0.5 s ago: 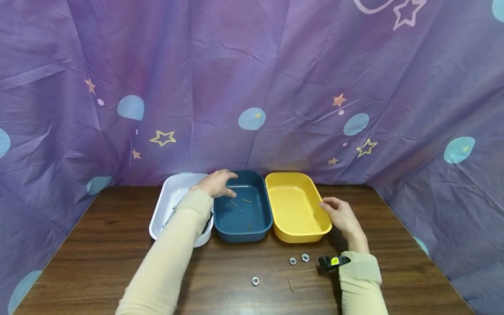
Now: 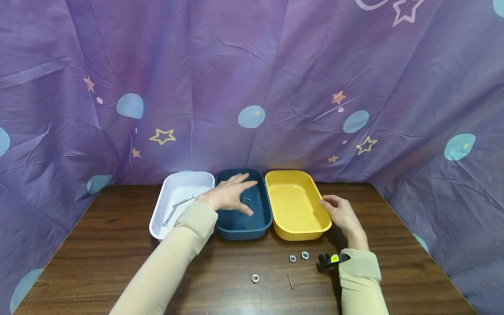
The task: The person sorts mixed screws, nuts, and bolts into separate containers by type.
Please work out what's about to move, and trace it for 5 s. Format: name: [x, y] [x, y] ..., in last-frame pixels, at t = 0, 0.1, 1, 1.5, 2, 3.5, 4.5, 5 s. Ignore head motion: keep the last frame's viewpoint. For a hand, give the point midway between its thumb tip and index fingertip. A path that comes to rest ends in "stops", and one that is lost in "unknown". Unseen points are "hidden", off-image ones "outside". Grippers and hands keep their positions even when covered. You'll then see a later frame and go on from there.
small brass screw: [291, 281] [291, 281] [291, 281] [291, 281] [290, 283] [283, 256] [266, 225] [253, 212]
left hand: [262, 196] [267, 202] [305, 264] [298, 275] [295, 280] [285, 252] [270, 224] [258, 211]

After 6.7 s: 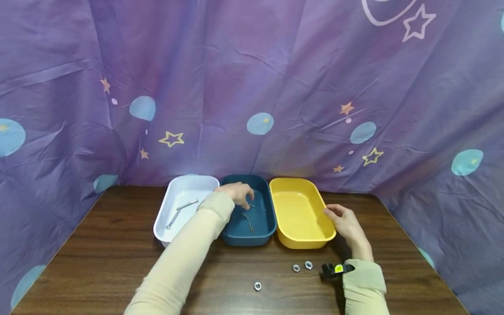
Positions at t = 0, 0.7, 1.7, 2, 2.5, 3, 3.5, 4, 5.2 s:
silver hex nut: [257, 286] [257, 286] [257, 286] [257, 286] [257, 286] [258, 286] [261, 287] [272, 276] [288, 218]
left hand: [259, 203] [272, 216] [268, 274] [264, 283] [264, 284] [264, 284] [266, 285] [278, 275] [294, 217]

